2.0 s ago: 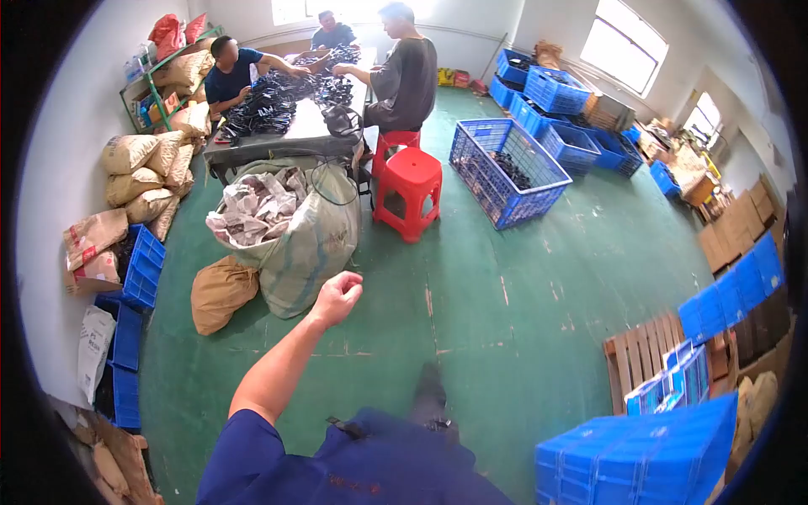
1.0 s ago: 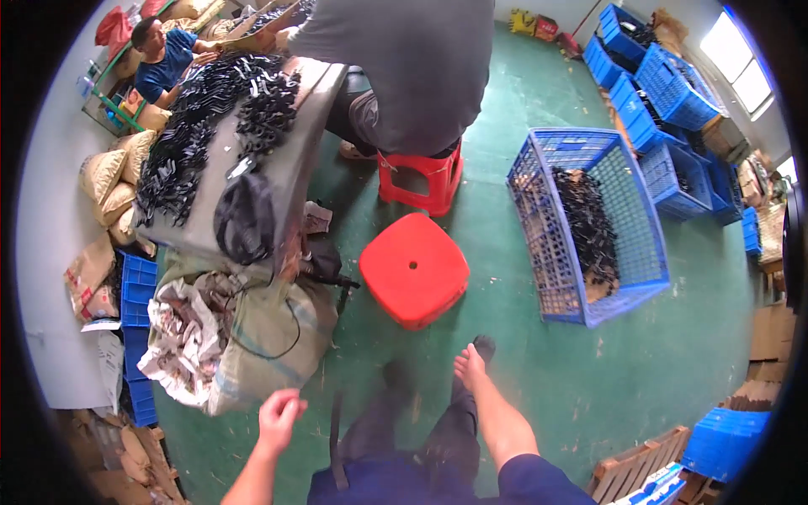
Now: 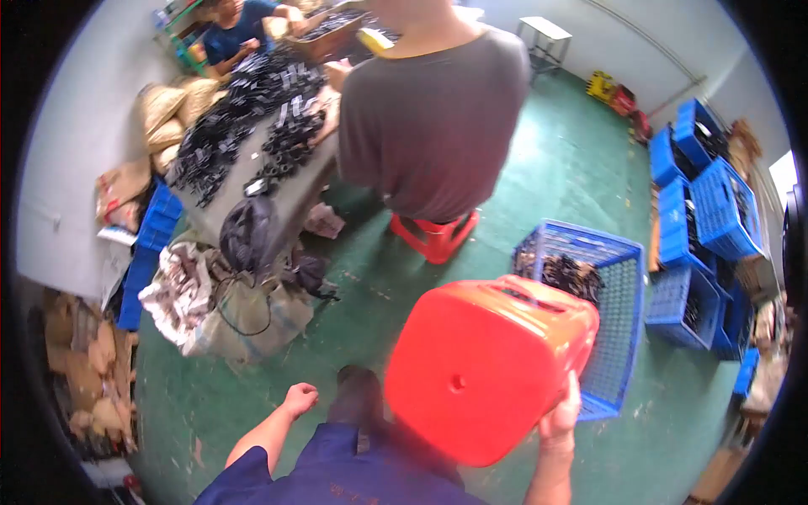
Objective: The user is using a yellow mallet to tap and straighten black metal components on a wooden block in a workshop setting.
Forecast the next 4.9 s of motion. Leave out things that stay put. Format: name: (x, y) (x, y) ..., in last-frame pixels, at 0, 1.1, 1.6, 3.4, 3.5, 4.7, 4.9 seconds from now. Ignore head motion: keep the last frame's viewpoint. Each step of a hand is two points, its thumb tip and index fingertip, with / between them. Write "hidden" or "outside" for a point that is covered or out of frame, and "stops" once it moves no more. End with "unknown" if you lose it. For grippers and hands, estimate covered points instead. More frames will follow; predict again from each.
red plastic stool: (486, 364) (561, 137) (527, 132) (525, 139) stops
large blue crate of black parts: (591, 297) (591, 297) (591, 297) (591, 297) (591, 297) (530, 332) (491, 338)
left hand: (314, 397)/(315, 396) (367, 380)/(362, 369) (417, 354)/(410, 363) (302, 263)/(303, 258) (309, 270)/(310, 265) (306, 357)/(311, 352) (273, 358)/(278, 354)
right hand: (573, 371)/(556, 353) (595, 138)/(585, 143) (561, 139)/(551, 142) (486, 288)/(494, 289) (488, 298)/(498, 300) (446, 375)/(449, 373) (405, 363)/(409, 363)

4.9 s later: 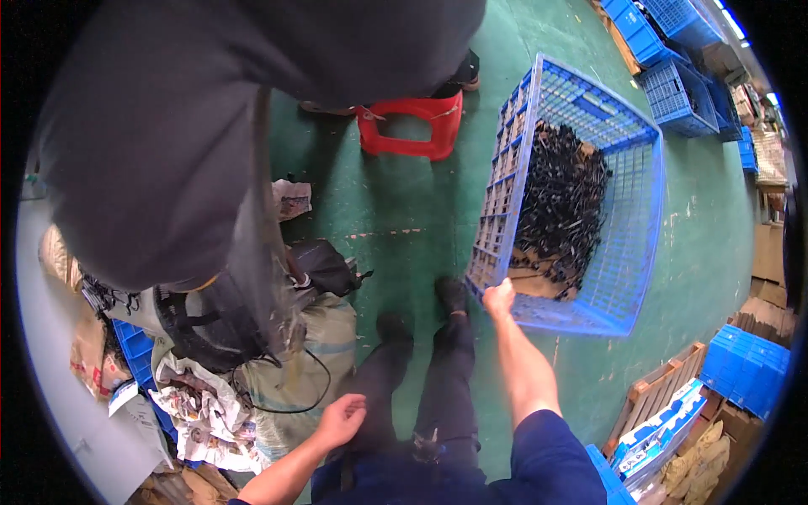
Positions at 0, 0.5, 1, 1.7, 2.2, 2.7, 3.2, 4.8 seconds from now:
large blue crate of black parts: (566, 202) (546, 229) (544, 246) (341, 89) stops
left hand: (365, 410)/(364, 398) (352, 434)/(348, 410) (233, 419)/(215, 383) (172, 304)/(163, 271) (164, 275)/(155, 255) (150, 201)/(145, 188) (228, 101)/(192, 101) (243, 104)/(207, 110)
right hand: (497, 288)/(500, 285) (458, 299)/(461, 293) (458, 260)/(459, 257) (401, 209)/(407, 193) (354, 177)/(363, 162) (400, 141)/(404, 132) (364, 64)/(360, 40) (435, 4)/(430, 7)

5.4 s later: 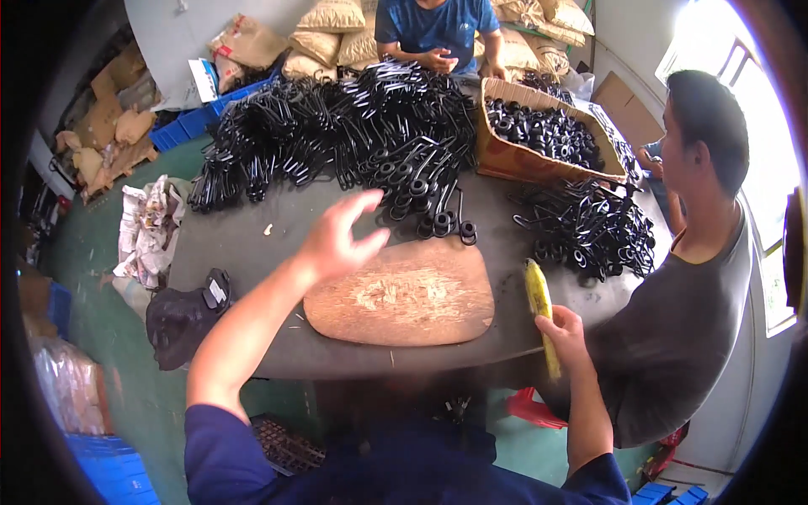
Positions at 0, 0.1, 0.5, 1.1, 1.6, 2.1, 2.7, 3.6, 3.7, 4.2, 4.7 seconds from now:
yellow mallet: (542, 313) (547, 327) (539, 311) (544, 326) (515, 320) (492, 314) (487, 359) (435, 364) (436, 365) (425, 395) (464, 334)
black V-shaped metal component: hidden hidden (412, 158) (294, 170) (392, 290) (393, 297) (392, 290) (394, 295) (389, 296) (274, 351) hidden
left hand: (382, 238)/(378, 197) (422, 186)/(412, 150) (431, 156)/(410, 142) (311, 148)/(289, 168) (401, 280)/(386, 283) (398, 272)/(397, 269) (393, 268)/(394, 263) (398, 256)/(393, 257) (396, 255)/(390, 257) (256, 333)/(261, 329) (227, 420)/(223, 414)
right hand: (538, 321)/(544, 316) (546, 318)/(532, 320) (533, 322)/(509, 320) (544, 316)/(513, 314) (512, 301)/(502, 306) (510, 303)/(500, 321) (496, 373)/(494, 353) (445, 365)/(459, 349) (439, 378)/(453, 360) (447, 382)/(452, 361) (472, 328)/(478, 315)

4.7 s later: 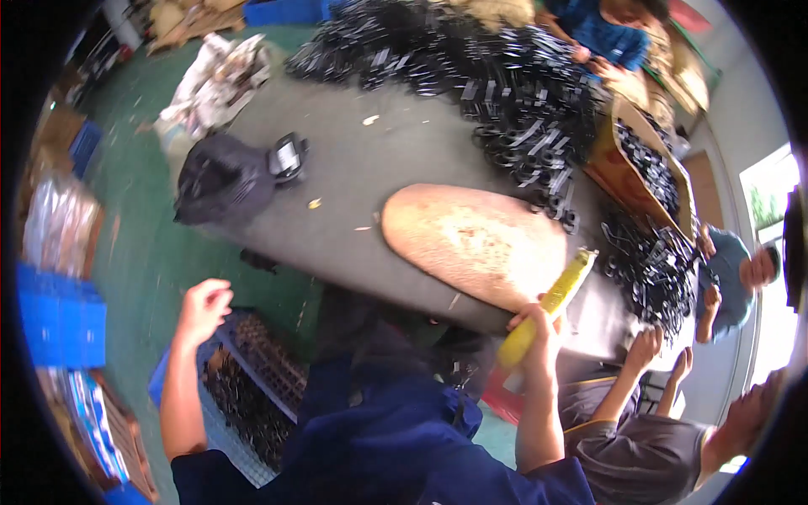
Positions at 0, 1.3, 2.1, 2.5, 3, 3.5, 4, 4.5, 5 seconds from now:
yellow mallet: (548, 307) (521, 326) (457, 322) (575, 330) (574, 326) (568, 327) (509, 324) (481, 324) (555, 325)
black V-shaped metal component: hidden (512, 234) (480, 210) (350, 148) stops
black V-shaped metal component: hidden hidden hidden hidden (531, 143) (530, 227) (502, 239) (484, 191) (353, 152)
left hand: (230, 297)/(229, 288) (525, 209)/(528, 209) (503, 171)/(501, 177) (387, 94)/(380, 88) (543, 140)/(532, 119) (556, 200)/(546, 199) (529, 219)/(524, 212) (492, 139)/(490, 144) (485, 110)/(481, 91)
right hand: (536, 307)/(542, 298) (507, 332)/(513, 324) (444, 329)/(453, 324) (562, 327)/(567, 325) (569, 324)/(566, 321) (555, 327)/(558, 322) (494, 331)/(504, 326) (465, 349)/(478, 341) (547, 325)/(548, 323)

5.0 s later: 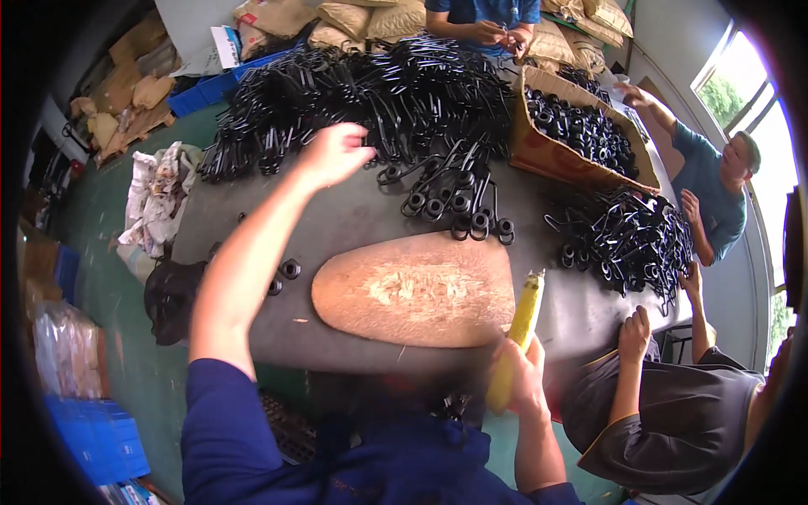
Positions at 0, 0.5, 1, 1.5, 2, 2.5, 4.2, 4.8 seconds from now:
large blue crate of black parts: (285, 427) (285, 427) (285, 427) (285, 427) (285, 427) (285, 427) (277, 488) (288, 503)
yellow mallet: (516, 337) (512, 340) (506, 338) (507, 339) (510, 337) (513, 338) (551, 270) hidden
black cap with attached device: (172, 299) (172, 299) (172, 299) (172, 299) (172, 299) (170, 283) (176, 277) (176, 277)
black V-shaped metal component: hidden (444, 135) (358, 161) (356, 184) (362, 197) stops
black V-shaped metal component: hidden hidden (372, 194) (372, 218) (359, 225) stops
left hand: (366, 155)/(359, 135) (457, 144)/(437, 120) (361, 124)/(347, 135) (341, 149)/(342, 159) (267, 262)/(265, 208) (210, 245)/(194, 230) outside (410, 497)/(425, 490)
right hand: (507, 341)/(509, 336) (503, 342)/(506, 335) (495, 338)/(503, 337) (495, 337)/(502, 334) (508, 331)/(510, 330) (510, 327)/(514, 328) (543, 296)/(547, 292) (292, 317)/(293, 285)

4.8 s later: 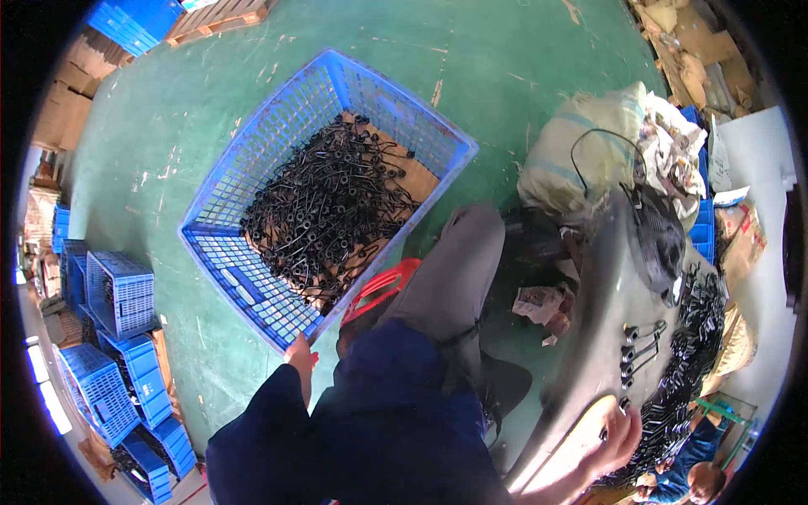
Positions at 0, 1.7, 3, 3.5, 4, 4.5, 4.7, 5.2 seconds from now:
red plastic stool with dark cushion: (379, 290) (405, 328) (487, 326) (487, 326) hidden hidden hidden hidden
large blue crate of black parts: (326, 202) (400, 157) (400, 157) hidden hidden hidden hidden hidden
yellow mallet: hidden hidden (547, 500) (535, 491) (536, 490) (533, 474) (547, 465) (544, 460)
black V-shaped metal component: (633, 430) (633, 430) (633, 430) (625, 417) (640, 412) (649, 398) (647, 414) (627, 431)
black V-shaped metal component: (617, 414) (617, 414) (617, 414) (617, 414) (619, 404) (627, 387) stops
left hand: (304, 332)/(306, 344) (411, 325)/(407, 329) (519, 203)/(519, 201) (631, 406)/(632, 391) (643, 402)/(645, 397) (665, 379)/(673, 375) (657, 406)/(662, 406) (636, 431)/(633, 435)
right hand: (623, 422)/(631, 414) (519, 204)/(518, 196) (533, 498)/outside (533, 481)/(541, 493) (536, 486)/(537, 487) (525, 482)/(531, 460) (538, 472)/(539, 455) (539, 458)/(538, 442)

